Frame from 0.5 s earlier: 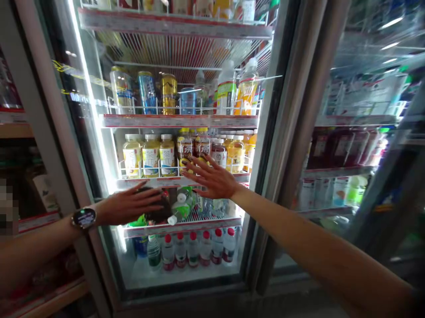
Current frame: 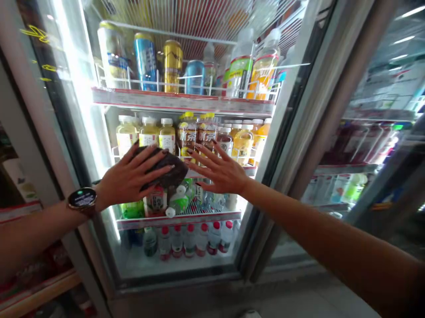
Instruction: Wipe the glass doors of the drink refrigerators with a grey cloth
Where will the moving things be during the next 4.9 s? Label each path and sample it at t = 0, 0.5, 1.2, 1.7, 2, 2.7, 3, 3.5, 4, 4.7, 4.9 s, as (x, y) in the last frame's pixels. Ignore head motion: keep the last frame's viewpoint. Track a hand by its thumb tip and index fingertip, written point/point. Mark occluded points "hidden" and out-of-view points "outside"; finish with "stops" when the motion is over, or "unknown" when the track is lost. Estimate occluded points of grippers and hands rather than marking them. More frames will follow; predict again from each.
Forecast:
dark grey cloth: (161, 168) (148, 235) (121, 140) (137, 211) (136, 206) (166, 182) (153, 229) (142, 126) (144, 180) (136, 141) (135, 124)
left hand: (157, 187)/(172, 169) (135, 239)/(157, 241) (124, 161)/(131, 138) (127, 223)/(145, 215) (125, 215)/(145, 210) (161, 195)/(177, 179) (145, 237)/(164, 235) (137, 143)/(151, 127) (139, 196)/(156, 181) (129, 161)/(144, 144) (132, 143)/(136, 119)
right hand: (196, 184)/(187, 164) (197, 183)/(186, 163) (196, 184)/(186, 164) (197, 183)/(186, 164) (195, 183)/(184, 163) (200, 177)/(202, 152) (200, 173)/(197, 151) (201, 172)/(200, 150) (204, 175)/(197, 159) stops

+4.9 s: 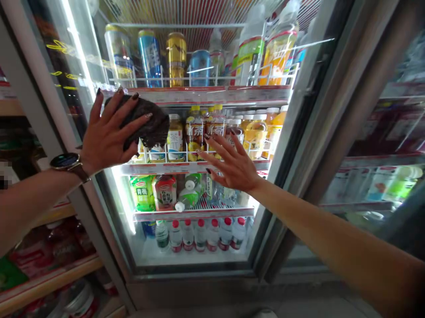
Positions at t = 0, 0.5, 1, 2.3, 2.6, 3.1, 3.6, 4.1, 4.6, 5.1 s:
dark grey cloth: (141, 121) (158, 182) (156, 198) (177, 180) (181, 149) (168, 219) (122, 80) (141, 159) (170, 162) (192, 221)
left hand: (138, 139)/(141, 116) (153, 194)/(166, 180) (146, 206)/(163, 202) (167, 190)/(186, 183) (177, 166)/(190, 145) (158, 225)/(177, 227) (122, 114)/(125, 78) (138, 177)/(145, 157) (183, 179)/(186, 150) (135, 176)/(138, 154)
right hand: (209, 170)/(201, 153) (207, 174)/(199, 153) (208, 170)/(199, 153) (208, 169)/(200, 149) (208, 170)/(204, 148) (208, 171)/(202, 149) (208, 169)/(200, 150) (209, 170)/(200, 152) (169, 184)/(153, 157) (197, 238)/(184, 226)

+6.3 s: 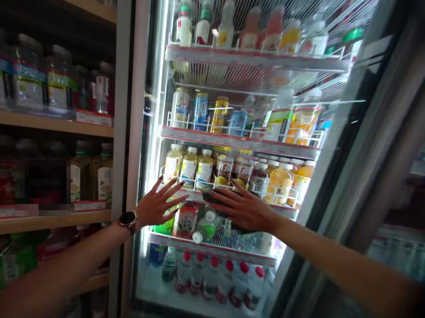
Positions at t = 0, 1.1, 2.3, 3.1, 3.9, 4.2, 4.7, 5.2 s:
dark grey cloth: (231, 207) (215, 170) (234, 132) (234, 145) (255, 247) (280, 127) (254, 245) (291, 154)
left hand: (176, 209)/(188, 196) (175, 209)/(186, 196) (174, 207)/(186, 198) (176, 209)/(186, 198) (175, 208)/(187, 198) (174, 208)/(187, 198) (174, 208)/(187, 198) (187, 226)/(197, 212)
right hand: (229, 212)/(209, 204) (205, 178)/(187, 165) (222, 137)/(216, 112) (224, 143)/(224, 116) (251, 246)/(238, 231) (273, 127)/(286, 100) (248, 246)/(249, 230) (287, 151)/(300, 129)

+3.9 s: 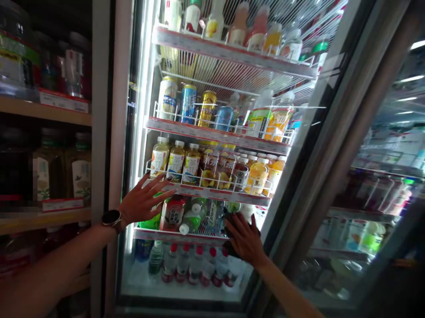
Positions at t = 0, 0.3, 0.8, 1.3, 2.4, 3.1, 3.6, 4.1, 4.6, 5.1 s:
dark grey cloth: (236, 233) (262, 124) (236, 232) (270, 150) (226, 180) (238, 157) (200, 238) (243, 134) (205, 239) (226, 130)
left hand: (162, 203)/(176, 192) (162, 203)/(176, 192) (161, 202)/(175, 192) (174, 220)/(185, 206) (172, 219)/(184, 207) (172, 220)/(183, 208) (172, 221)/(183, 208) (172, 230)/(183, 216) stops
right hand: (233, 233)/(222, 221) (257, 124)/(268, 99) (231, 233)/(232, 219) (266, 147)/(278, 127) (217, 186)/(219, 166) (226, 167)/(220, 149) (199, 247)/(186, 238) (234, 143)/(227, 122) (207, 248)/(190, 243) (218, 141)/(217, 115)

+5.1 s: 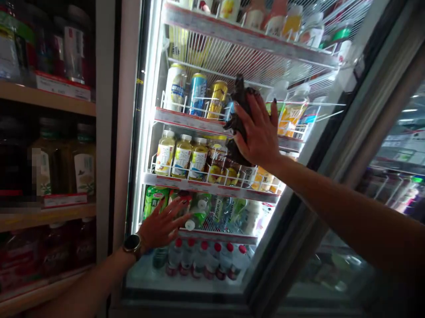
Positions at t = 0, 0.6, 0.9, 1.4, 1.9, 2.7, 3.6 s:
dark grey cloth: (243, 122) (215, 197) (260, 91) (200, 205) (288, 107) (306, 131) (237, 144)
left hand: (179, 226)/(192, 215) (177, 226)/(190, 215) (179, 228)/(191, 216) (177, 229)/(189, 216) (199, 178)/(222, 165) (200, 181)/(226, 170) (225, 144)/(255, 125)
right hand: (233, 135)/(234, 104) (217, 205)/(199, 202) (246, 101)/(256, 69) (201, 217)/(185, 203) (277, 113)/(301, 75) (294, 137)/(293, 111) (250, 182)/(263, 153)

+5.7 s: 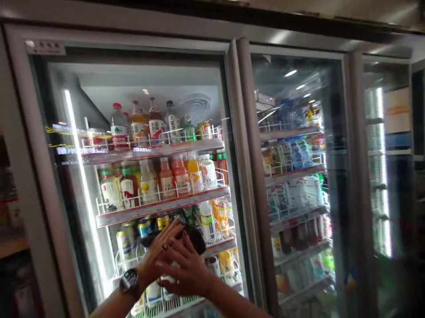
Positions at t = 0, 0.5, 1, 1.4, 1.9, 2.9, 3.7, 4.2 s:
dark grey cloth: (186, 240) (169, 199) (158, 181) (219, 171) (153, 218) (169, 180) (168, 205) (179, 268)
right hand: (163, 279)/(157, 264) (169, 198)/(161, 196) (148, 202)/(134, 187) (207, 177)/(208, 161) (156, 231)/(141, 217) (165, 191)/(161, 171) (162, 216)/(156, 199) (176, 270)/(169, 252)

